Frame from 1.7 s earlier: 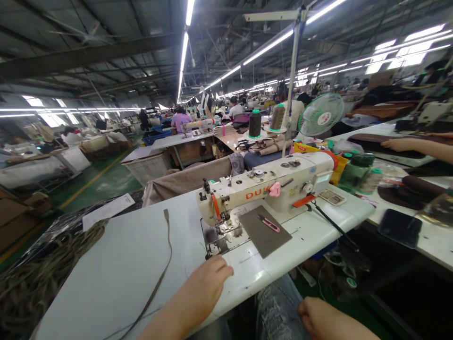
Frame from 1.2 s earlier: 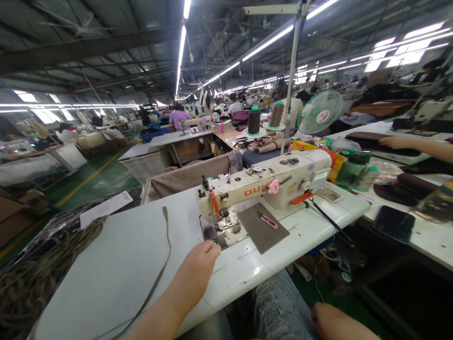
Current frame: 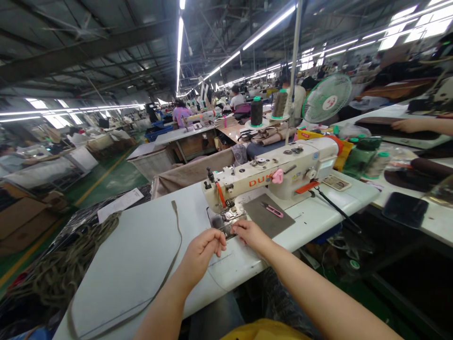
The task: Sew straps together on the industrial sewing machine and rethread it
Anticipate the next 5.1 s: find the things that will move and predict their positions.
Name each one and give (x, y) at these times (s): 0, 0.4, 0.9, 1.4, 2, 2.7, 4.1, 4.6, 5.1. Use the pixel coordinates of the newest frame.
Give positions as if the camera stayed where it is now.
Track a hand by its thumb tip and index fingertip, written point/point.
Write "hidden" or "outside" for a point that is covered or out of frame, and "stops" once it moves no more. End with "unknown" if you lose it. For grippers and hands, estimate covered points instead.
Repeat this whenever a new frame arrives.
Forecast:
left hand: (218, 237)/(224, 244) (213, 218)/(221, 212) (213, 219)/(216, 222) (212, 221)/(216, 224) (213, 211)/(217, 213) (229, 256)/(237, 257) (226, 259)/(234, 251) (218, 216)/(223, 218) (222, 237)/(228, 232)
right hand: (231, 228)/(231, 232) (228, 244)/(226, 251) (233, 219)/(228, 222) (222, 224)/(224, 203) (222, 237)/(219, 218) (233, 240)/(227, 242) (296, 288)/(292, 292) (337, 319)/(348, 326) (330, 304)/(332, 309)

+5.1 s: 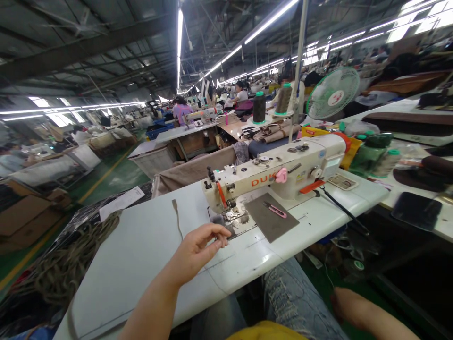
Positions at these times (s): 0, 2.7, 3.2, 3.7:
left hand: (223, 240)/(230, 234) (215, 241)/(218, 239) (216, 239)/(219, 237) (217, 218)/(225, 216)
right hand: (335, 307)/(338, 313) (228, 212)/(234, 219) (230, 214)/(236, 219) (241, 229)/(240, 233)

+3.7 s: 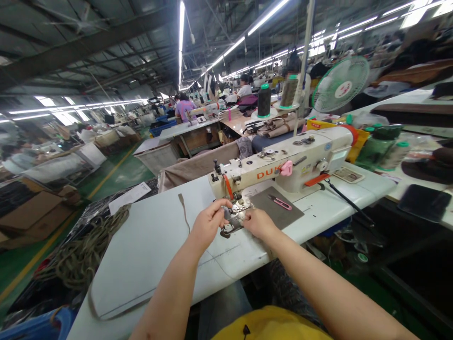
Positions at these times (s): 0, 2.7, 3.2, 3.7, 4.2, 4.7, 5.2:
pink thread snips: (281, 203) (281, 203) (281, 203) (281, 203) (278, 203) (269, 214) (257, 248)
thin dark sewing thread: (218, 262) hidden hidden hidden hidden (225, 269) (225, 267)
left hand: (224, 210)/(231, 208) (252, 232)/(258, 228) (258, 244)/(253, 250) (257, 259)/(260, 265) (252, 270)/(257, 277) (228, 240)/(230, 240) (225, 238)/(227, 236)

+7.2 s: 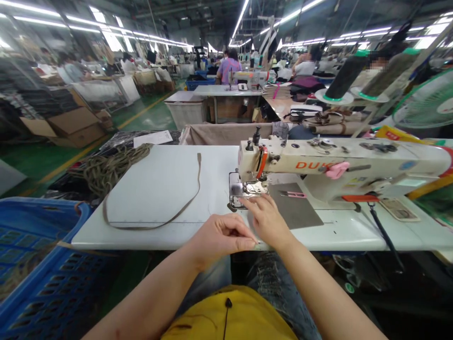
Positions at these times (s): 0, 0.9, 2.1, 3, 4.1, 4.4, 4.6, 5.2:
thin dark sewing thread: (227, 240) (222, 240) (217, 236) (220, 233) stops
left hand: (259, 242)/(255, 241) (240, 188)/(241, 188) (239, 188)/(241, 188) (240, 187)/(237, 188) stops
right hand: (258, 213)/(240, 200) (255, 216)/(249, 213) (253, 216)/(249, 216) (250, 218)/(249, 218) stops

